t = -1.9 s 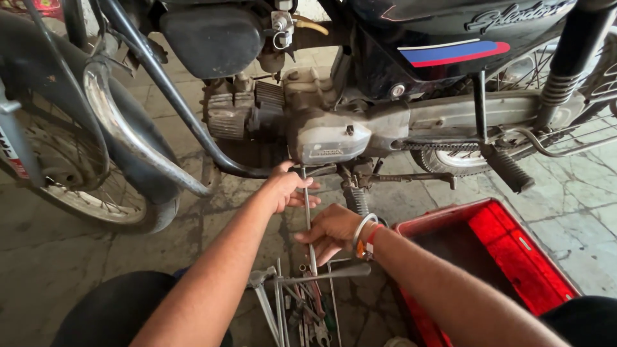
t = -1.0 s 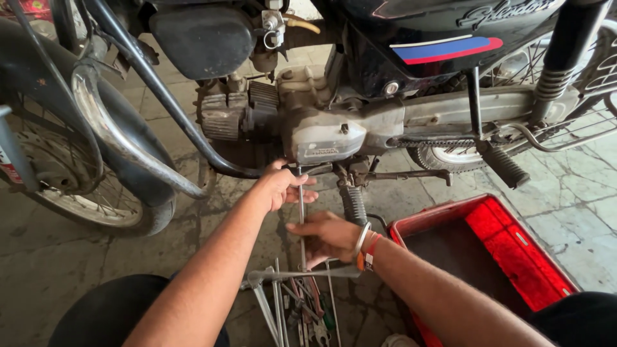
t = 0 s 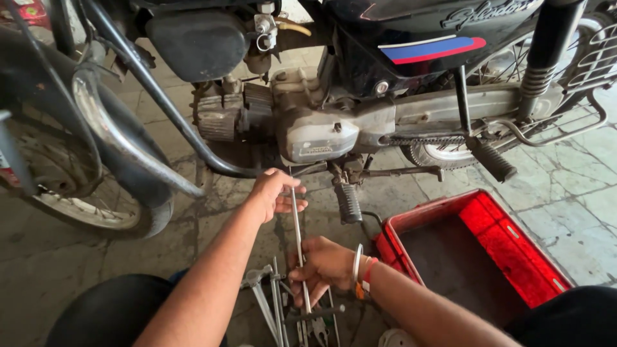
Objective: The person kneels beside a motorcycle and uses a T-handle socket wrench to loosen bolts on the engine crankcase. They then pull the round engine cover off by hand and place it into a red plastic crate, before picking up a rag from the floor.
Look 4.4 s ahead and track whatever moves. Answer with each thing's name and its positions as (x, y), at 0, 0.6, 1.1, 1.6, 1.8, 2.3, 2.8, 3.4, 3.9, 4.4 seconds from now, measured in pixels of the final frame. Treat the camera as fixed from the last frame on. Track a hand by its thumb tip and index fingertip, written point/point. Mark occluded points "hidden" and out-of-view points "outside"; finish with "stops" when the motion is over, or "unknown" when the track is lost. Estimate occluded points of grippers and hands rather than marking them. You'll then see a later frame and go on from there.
long steel T-handle driver with narrow tip: (299, 245) (327, 299) (343, 302) (358, 305) stops
left hand: (295, 181)/(290, 178) (286, 180)/(286, 183) (326, 154)/(313, 165) (341, 135)/(334, 143) (344, 141)/(338, 153) (347, 139)/(348, 150) (290, 158)/(295, 161) (271, 140)/(270, 154) (283, 136)/(282, 165) (281, 132)/(283, 162)
right hand: (293, 274)/(292, 267) (321, 327)/(324, 332) unknown

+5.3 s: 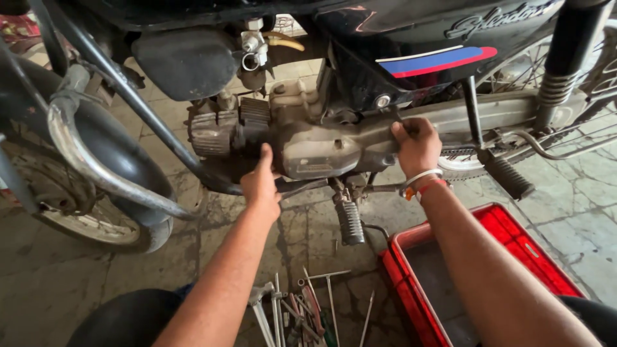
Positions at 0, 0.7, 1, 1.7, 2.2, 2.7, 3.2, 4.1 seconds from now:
left hand: (267, 145)/(275, 169) (270, 145)/(277, 167) (278, 156)/(269, 175) (284, 161)/(287, 162) (285, 163)/(289, 163) (289, 163)/(293, 166) (288, 161)/(290, 163) (292, 161)/(290, 162)
right hand: (394, 125)/(405, 124) (392, 120)/(402, 128) (391, 121)/(402, 129) (390, 118)/(402, 127) (338, 165)/(339, 166) (284, 191)/(282, 202) (279, 185)/(273, 197) (280, 189)/(274, 199)

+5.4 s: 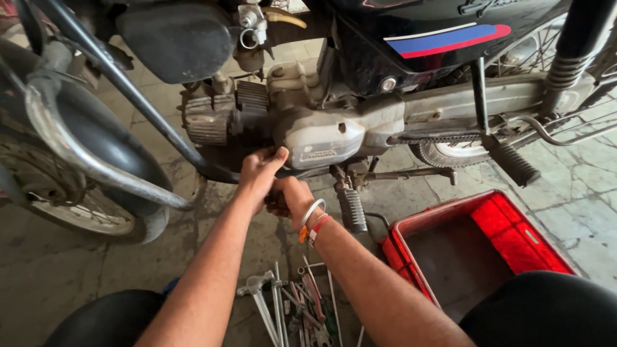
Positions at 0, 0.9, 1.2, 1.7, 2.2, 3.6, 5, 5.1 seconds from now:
steel T-handle socket wrench: (335, 304) (335, 304) (335, 304) (335, 304) (335, 304) (416, 285) hidden (439, 189)
left hand: (285, 149)/(283, 151) (288, 148)/(279, 176) (286, 148)/(263, 181) (289, 150)/(276, 181) (313, 239)/(309, 246) (335, 271)/(329, 278) (395, 263)/(397, 253) (367, 273)/(371, 265)
right hand: (274, 182)/(269, 191) (381, 122)/(396, 120) (381, 118)/(394, 118) (388, 143)/(411, 136) (353, 322)/(356, 320) (385, 262)/(396, 277) unknown

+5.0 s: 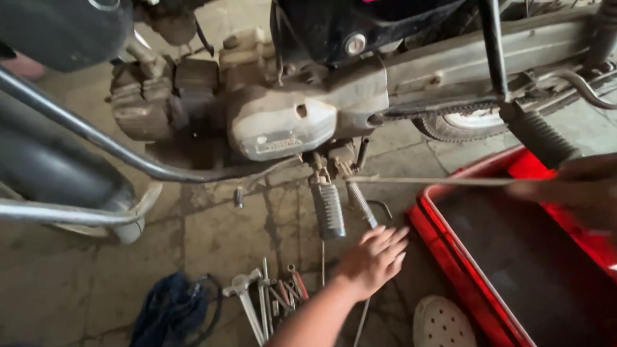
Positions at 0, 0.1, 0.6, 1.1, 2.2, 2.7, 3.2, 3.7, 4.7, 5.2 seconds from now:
steel T-handle socket wrench: hidden (426, 183) (390, 156) (378, 151) (376, 152) (377, 152) (380, 152) (379, 148) (375, 141) (373, 142)
left hand: (399, 254)/(402, 242) (365, 267)/(370, 257) (399, 176)/(403, 157) (376, 162)/(376, 151) (376, 163)/(383, 139) (374, 167)/(384, 139) (379, 161)/(381, 143) (380, 154)/(382, 146) (377, 146)/(387, 139) (375, 146)/(386, 136)

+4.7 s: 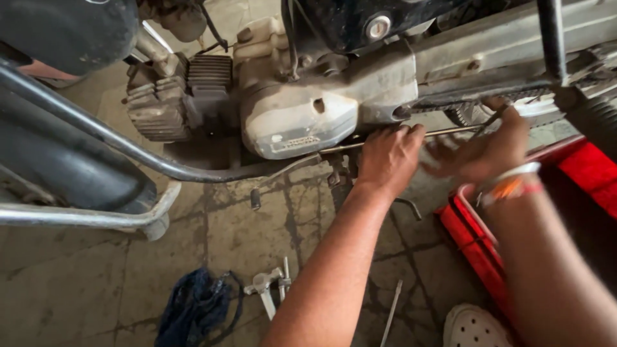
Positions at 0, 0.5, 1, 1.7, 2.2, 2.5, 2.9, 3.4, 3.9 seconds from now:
right hand: (491, 103)/(453, 133) (482, 111)/(485, 117) (488, 112)/(481, 108) (480, 103)/(494, 118) (464, 126)/(450, 123) (480, 143)/(471, 135) (481, 147)/(471, 136) (483, 104)/(478, 110) (478, 120)/(481, 120)

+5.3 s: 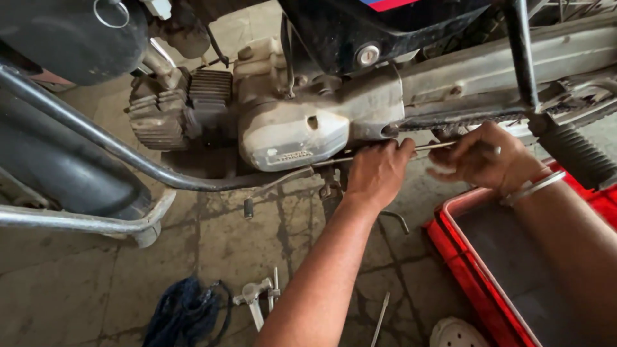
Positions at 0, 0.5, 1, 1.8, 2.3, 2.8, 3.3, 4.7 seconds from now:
steel T-handle socket wrench: (395, 152) (393, 160) (396, 161) (396, 159) (401, 165) (401, 161) (396, 155) (397, 162)
left hand: (398, 156)/(404, 147) (402, 163)/(408, 159) (402, 164)/(411, 156) (406, 156)/(397, 168) (397, 166)/(396, 166) (398, 156)/(392, 168) (436, 168)/(400, 168) (409, 166)/(396, 168)
right hand: (456, 149)/(442, 140) (461, 155)/(459, 143) (493, 134)/(479, 139) (482, 167)/(463, 150) (471, 176)/(467, 165) (480, 158)/(456, 171) (474, 154)/(463, 145) (470, 162)/(461, 149)

